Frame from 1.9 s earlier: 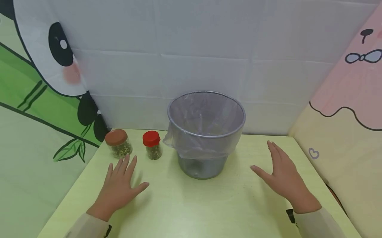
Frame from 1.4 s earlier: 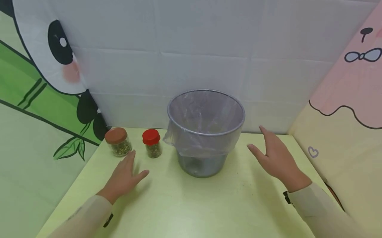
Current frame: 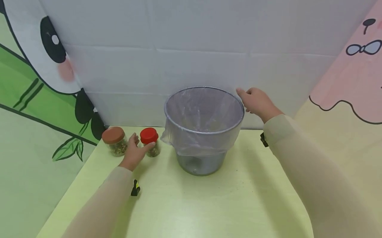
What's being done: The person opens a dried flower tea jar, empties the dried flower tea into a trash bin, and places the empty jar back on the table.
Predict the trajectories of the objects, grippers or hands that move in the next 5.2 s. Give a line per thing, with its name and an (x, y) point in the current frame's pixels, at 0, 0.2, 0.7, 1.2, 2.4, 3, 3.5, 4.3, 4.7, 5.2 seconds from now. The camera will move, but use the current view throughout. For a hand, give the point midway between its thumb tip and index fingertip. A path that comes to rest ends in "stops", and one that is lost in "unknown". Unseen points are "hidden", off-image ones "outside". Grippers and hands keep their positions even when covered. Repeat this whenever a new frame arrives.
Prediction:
small clear tea jar: (152, 147) (152, 147) (152, 146) (152, 146) (153, 148) (156, 156) (158, 159) (174, 175) (185, 173) (193, 178)
red jar lid: (149, 135) (149, 135) (149, 135) (148, 135) (150, 135) (156, 143) (157, 146) (177, 167) (187, 163) (197, 169)
dried flower tea: (153, 151) (153, 151) (154, 151) (155, 152) (155, 155) (156, 164) (158, 168) hidden hidden hidden
left hand: (139, 137) (140, 137) (143, 137) (147, 139) (152, 142) (158, 149) (159, 151) (178, 170) (189, 167) (197, 174)
right hand: (234, 94) (231, 95) (230, 99) stops

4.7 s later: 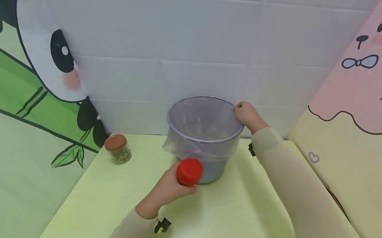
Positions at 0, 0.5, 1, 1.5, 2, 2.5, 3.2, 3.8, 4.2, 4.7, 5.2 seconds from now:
small clear tea jar: (187, 181) (195, 187) (196, 189) (195, 188) (195, 189) (194, 188) (192, 189) (194, 191) (195, 194) (197, 196) (198, 198)
red jar lid: (189, 172) (199, 178) (201, 180) (200, 179) (201, 181) (200, 181) (199, 181) (201, 184) (203, 187) (205, 190) (207, 193)
left hand: (191, 175) (199, 183) (199, 185) (198, 185) (199, 185) (197, 185) (196, 186) (198, 189) (202, 188) (202, 193) (205, 195)
right hand: (229, 109) (229, 109) (230, 109) (231, 107) (240, 106) (242, 131) (225, 156) (200, 172) (190, 179) (190, 184) (192, 186)

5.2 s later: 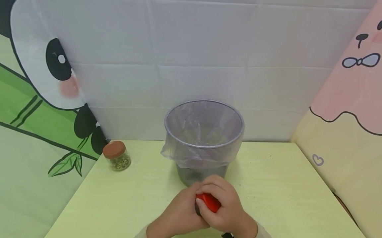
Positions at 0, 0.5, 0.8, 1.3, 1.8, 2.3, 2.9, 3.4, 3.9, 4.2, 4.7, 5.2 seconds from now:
small clear tea jar: (199, 208) (199, 209) (199, 210) (198, 210) (199, 205) (199, 208) (198, 204) (199, 207) (200, 209) (201, 207) (197, 201) (194, 192)
red jar lid: (209, 202) (210, 203) (210, 205) (209, 206) (209, 197) (210, 203) (208, 196) (211, 200) (216, 202) (218, 200) (220, 197) (231, 189)
dried flower tea: hidden (198, 211) (198, 213) (197, 212) (199, 207) (198, 210) (196, 206) (198, 209) (199, 211) (199, 209) (194, 204) (191, 196)
left hand: (207, 204) (205, 207) (207, 209) (205, 210) (203, 202) (203, 208) (203, 203) (206, 208) (209, 211) (206, 211) (200, 205) (195, 198)
right hand: (192, 196) (194, 196) (194, 199) (193, 200) (192, 189) (194, 195) (192, 189) (194, 193) (200, 194) (202, 192) (203, 190) (216, 181)

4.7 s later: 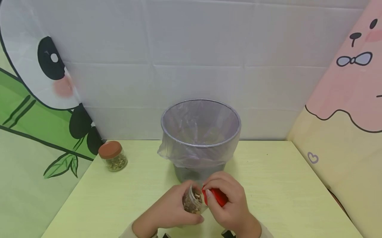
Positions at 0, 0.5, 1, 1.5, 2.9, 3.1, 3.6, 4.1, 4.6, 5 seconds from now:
small clear tea jar: (194, 200) (191, 192) (192, 191) (192, 193) stops
red jar lid: (217, 196) (228, 186) (237, 174) (236, 180) (247, 147) (246, 150) (250, 175) stops
dried flower tea: (191, 203) (188, 195) (190, 195) stops
left hand: (197, 204) (192, 197) (193, 196) (193, 196) (194, 196) stops
right hand: (200, 190) (212, 180) (222, 167) (224, 172) (241, 150) (240, 152) (238, 154) (235, 156) (235, 153) (234, 149)

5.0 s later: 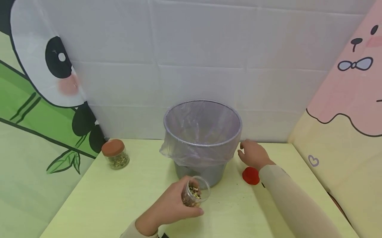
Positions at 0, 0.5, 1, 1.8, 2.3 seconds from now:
small clear tea jar: (195, 192) (194, 197) (185, 193) (183, 187) (185, 189)
dried flower tea: (193, 194) (191, 199) (182, 194) (180, 188) (183, 190)
left hand: (196, 197) (194, 201) (185, 196) (184, 191) (185, 193)
right hand: (235, 150) (239, 136) (238, 120) (226, 114) (227, 114)

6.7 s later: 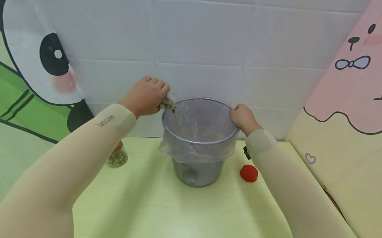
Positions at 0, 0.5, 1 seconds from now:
dried flower tea: (168, 104) (173, 115) (173, 116)

